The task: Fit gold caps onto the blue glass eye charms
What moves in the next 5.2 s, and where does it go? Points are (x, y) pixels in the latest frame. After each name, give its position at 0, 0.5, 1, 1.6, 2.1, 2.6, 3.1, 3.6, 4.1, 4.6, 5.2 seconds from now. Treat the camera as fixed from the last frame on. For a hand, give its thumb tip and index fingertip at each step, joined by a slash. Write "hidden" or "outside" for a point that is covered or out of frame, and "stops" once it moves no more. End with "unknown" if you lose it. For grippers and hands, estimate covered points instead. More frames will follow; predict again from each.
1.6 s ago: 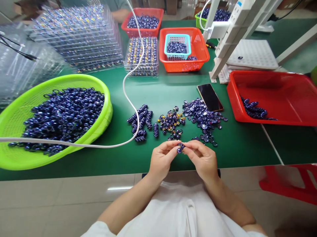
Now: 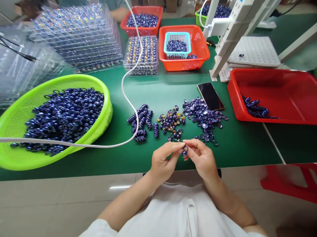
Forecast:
blue charm with gold cap: (185, 151) (186, 149) (187, 158) (184, 160) (162, 158) hidden hidden hidden hidden hidden hidden
blue charm with gold cap: hidden hidden hidden (178, 141) (178, 141) (178, 141) (181, 139) (186, 149) (184, 150) (182, 151) (180, 149)
left hand: (181, 151)/(187, 147) (184, 150)/(185, 148) (186, 155)/(187, 151) (191, 167)/(192, 156) (167, 165)/(168, 148) (73, 112)/(45, 99) (171, 145)/(175, 137) (187, 154)/(189, 147) (187, 162)/(185, 146) (182, 154)/(180, 149) (180, 155)/(182, 150)
right hand: (186, 148)/(183, 143) (190, 150)/(185, 146) (188, 157)/(182, 151) (186, 163)/(183, 162) (174, 161)/(164, 151) (184, 135)/(176, 130) (186, 138)/(182, 137) (190, 149)/(189, 149) (186, 166)/(177, 154) (187, 156)/(184, 154) (184, 153)/(182, 153)

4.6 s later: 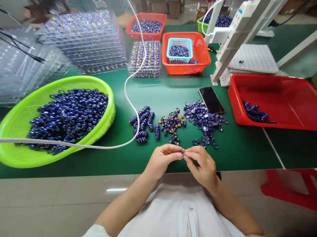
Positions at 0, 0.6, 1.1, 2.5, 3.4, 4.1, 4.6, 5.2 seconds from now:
blue charm with gold cap: (183, 153) (181, 151) hidden (180, 143) (183, 152) (185, 155) (186, 153) (182, 150)
left hand: (184, 155)/(181, 150) (181, 156)/(183, 152) (156, 137)/(159, 132) (182, 148)/(180, 143) (183, 156)/(186, 149) (186, 158)/(191, 152) (186, 156)/(188, 151) (182, 149)/(182, 147)
right hand: (187, 158)/(185, 156) (185, 155)/(183, 154) (187, 155)/(187, 157) (186, 159)/(184, 161) (190, 159)/(189, 162) (191, 154)/(191, 158) (189, 152)/(190, 155) (193, 153)/(191, 150)

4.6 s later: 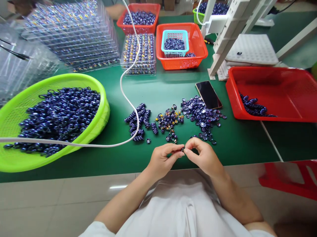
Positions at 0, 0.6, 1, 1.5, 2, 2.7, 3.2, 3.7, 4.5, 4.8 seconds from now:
left hand: (183, 153)/(185, 148) (179, 146)/(179, 144) (182, 149)/(182, 148) (184, 153)/(186, 148) (181, 149)/(183, 149) (183, 152)/(187, 149) (183, 153)/(187, 148) (182, 154)/(188, 149) (182, 154)/(184, 152) (182, 155)/(185, 152)
right hand: (186, 149)/(187, 152) (190, 150)/(188, 147) (185, 153)/(182, 153) (185, 149)/(188, 152) (192, 156)/(182, 155) (190, 155)/(187, 154) (189, 154)/(186, 152) (189, 152)/(187, 152) (187, 151)/(185, 154) (187, 153)/(186, 155)

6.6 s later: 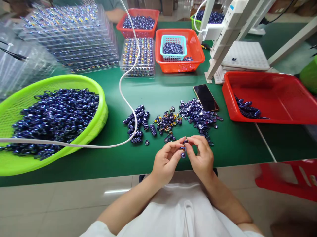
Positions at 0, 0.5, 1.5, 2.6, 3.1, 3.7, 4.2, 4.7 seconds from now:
blue charm with gold cap: (183, 152) (178, 148) (183, 151) (183, 153) (184, 154) (183, 157) (181, 159) (181, 156)
left hand: (183, 151)/(183, 149) (179, 147)/(178, 143) (180, 153)/(182, 149) (182, 151)/(182, 153) (186, 158)/(183, 149) (186, 157)/(185, 152) (181, 154)/(181, 152) (185, 162)/(184, 149)
right hand: (188, 144)/(186, 140) (185, 152)/(183, 150) (183, 150)/(180, 146) (186, 152)/(184, 146) (184, 156)/(183, 154) (185, 157)/(182, 155) (182, 157)/(179, 152) (181, 158)/(180, 156)

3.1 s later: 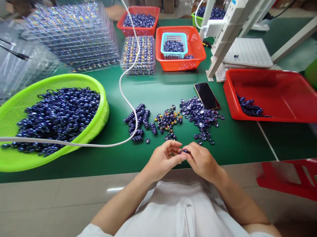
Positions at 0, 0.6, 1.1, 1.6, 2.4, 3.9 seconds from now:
blue charm with gold cap: (185, 152) (184, 155) (181, 157) (181, 154) (167, 158) hidden
left hand: (187, 156)/(183, 147) (186, 155)/(185, 151) (181, 152)/(181, 150) (185, 160)/(185, 147) (176, 166)/(175, 154) (171, 144)/(174, 143)
right hand: (185, 154)/(183, 152) (185, 155)/(183, 153) (183, 155)/(180, 150) (182, 156)/(180, 154) (170, 161)/(166, 158) (185, 145)/(180, 145)

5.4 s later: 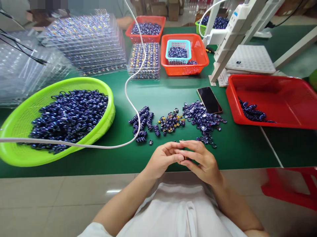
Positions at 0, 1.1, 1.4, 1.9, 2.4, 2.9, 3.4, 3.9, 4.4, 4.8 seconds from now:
blue charm with gold cap: (184, 157) hidden hidden (181, 146) (183, 152) (183, 154) (182, 155) (179, 153) (183, 154) (185, 154)
left hand: (184, 157)/(184, 147) (169, 147)/(171, 143) (171, 148)/(175, 146) (183, 150)/(181, 143) (186, 157)/(185, 150) (185, 158)/(186, 150) (182, 152)/(184, 147) (182, 150)/(181, 149) (184, 152)/(185, 151) (186, 157)/(189, 154)
right hand: (184, 161)/(180, 155) (191, 157)/(190, 160) (189, 157)/(188, 159) (187, 159)/(184, 159) (188, 151)/(188, 156) (185, 153)/(187, 157) (183, 150)/(186, 154) (191, 153)/(189, 155) (188, 155)/(186, 155) (189, 154)/(190, 158)

